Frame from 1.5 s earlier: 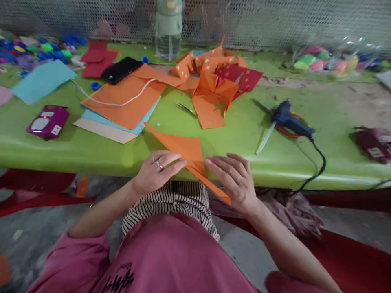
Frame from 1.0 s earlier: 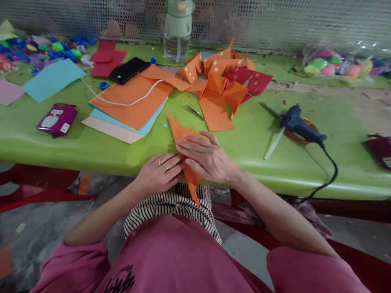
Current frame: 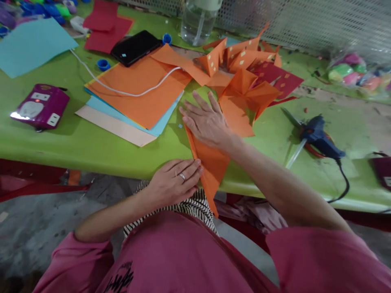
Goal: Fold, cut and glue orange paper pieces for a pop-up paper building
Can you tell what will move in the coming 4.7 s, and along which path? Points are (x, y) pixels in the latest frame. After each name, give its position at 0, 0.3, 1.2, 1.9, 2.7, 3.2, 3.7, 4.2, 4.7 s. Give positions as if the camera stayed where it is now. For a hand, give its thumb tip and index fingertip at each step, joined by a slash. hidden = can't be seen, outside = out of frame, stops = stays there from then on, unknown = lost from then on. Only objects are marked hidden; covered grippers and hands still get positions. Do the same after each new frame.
folded orange paper triangle: (209, 161) (202, 141) (210, 146) (208, 164) (205, 153) (204, 156) (209, 166) (223, 169) (227, 180)
left hand: (197, 185)/(202, 169) (193, 168)/(201, 150) (185, 161)/(201, 149) (197, 180)/(199, 177) (190, 149)/(192, 136) (192, 153)/(199, 138) (193, 157)/(197, 138) (209, 165)/(204, 161) (219, 172)/(211, 172)
right hand: (184, 117)/(176, 108) (212, 152)/(198, 143) (225, 220)/(219, 198) (227, 180)/(217, 172) (201, 136)/(205, 124) (200, 133)/(203, 112) (217, 134)/(216, 111) (218, 151)/(224, 156) (224, 159)/(232, 167)

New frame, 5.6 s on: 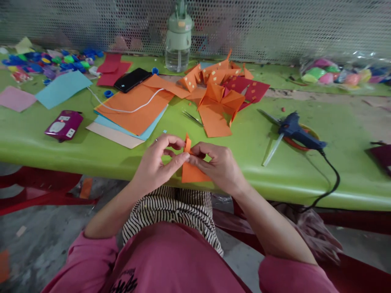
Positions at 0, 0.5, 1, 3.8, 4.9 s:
left hand: (188, 153)/(184, 148) (187, 152)/(186, 151) (184, 146)/(175, 144) (190, 150)/(192, 157) (192, 148)/(187, 155)
right hand: (182, 152)/(196, 162) (180, 156)/(191, 167) (180, 157)/(191, 165) (186, 161)/(193, 163) (194, 162)/(201, 164)

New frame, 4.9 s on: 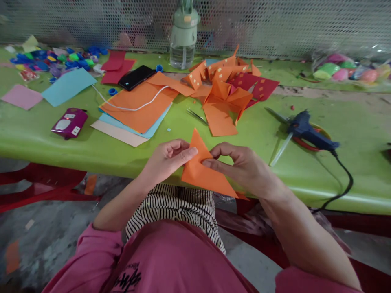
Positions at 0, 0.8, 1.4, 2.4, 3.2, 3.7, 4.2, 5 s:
folded orange paper triangle: (201, 170) (214, 176) (221, 171) (221, 176) (213, 175) (210, 130) (204, 131) (209, 149)
left hand: (199, 148)/(192, 154) (209, 162)/(194, 171) (210, 164)/(201, 176) (208, 170)/(206, 178) (203, 161)/(198, 168) (199, 149)/(190, 142) (188, 138)/(184, 121) (189, 149)/(187, 146)
right hand: (200, 162)/(207, 164) (204, 149)/(208, 157) (212, 139)/(232, 152) (211, 154)/(210, 159) (215, 150)/(205, 139) (202, 154)/(199, 155) (201, 156)/(201, 162) (219, 136)/(217, 144)

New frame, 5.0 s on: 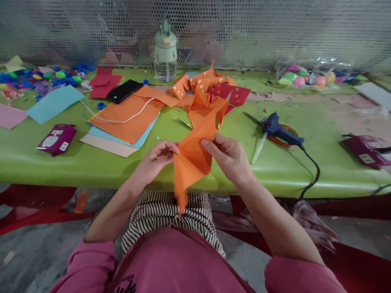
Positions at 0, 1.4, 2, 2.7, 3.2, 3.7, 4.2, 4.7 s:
blue hot glue gun: (277, 129) (277, 129) (277, 129) (277, 129) (269, 122) (261, 109) (259, 111) (259, 111)
red and yellow scissors: (271, 138) (271, 138) (271, 138) (271, 138) (271, 138) (271, 138) (267, 139) (263, 201)
left hand: (177, 155)/(174, 152) (190, 173)/(190, 156) (193, 178)/(195, 160) (176, 142)/(182, 136) (180, 139)/(179, 137) (181, 142)/(179, 140) (179, 143)/(178, 141) (189, 174)/(189, 159)
right hand: (201, 141)/(201, 148) (205, 161)/(196, 158) (201, 163)/(193, 158) (298, 141)/(295, 129) (279, 132)/(273, 124) (276, 113)/(269, 108) (274, 151)/(275, 147) (260, 216)/(256, 210)

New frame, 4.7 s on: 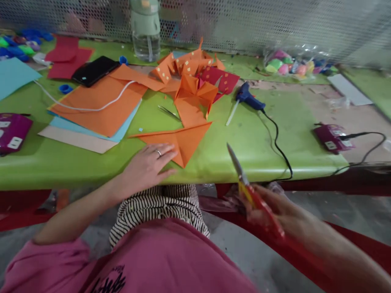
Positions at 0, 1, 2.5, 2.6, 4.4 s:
folded orange paper triangle: (180, 142) (182, 145) (183, 145) (183, 144) (187, 149)
red and yellow scissors: (249, 191) (209, 205) (206, 198) hidden hidden
left hand: (176, 167)/(176, 151) (181, 173)/(186, 158) (184, 173)/(186, 154) (184, 173)/(185, 153) (183, 175)/(187, 163)
right hand: (245, 205)/(241, 198) (213, 222)/(210, 227) (204, 213)/(208, 220) unknown

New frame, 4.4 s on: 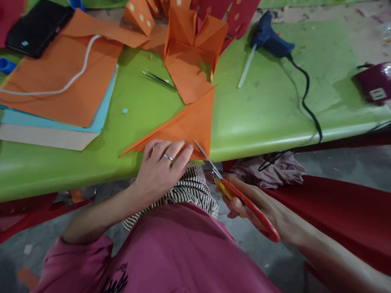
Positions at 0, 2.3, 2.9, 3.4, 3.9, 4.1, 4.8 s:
folded orange paper triangle: (189, 129) (190, 135) (190, 136) (190, 138) stops
left hand: (188, 162)/(191, 147) (181, 123)/(177, 128) (180, 125)/(174, 130) (180, 126)/(174, 130) (181, 128)/(174, 134) (182, 129)/(175, 134) (183, 125)/(176, 133)

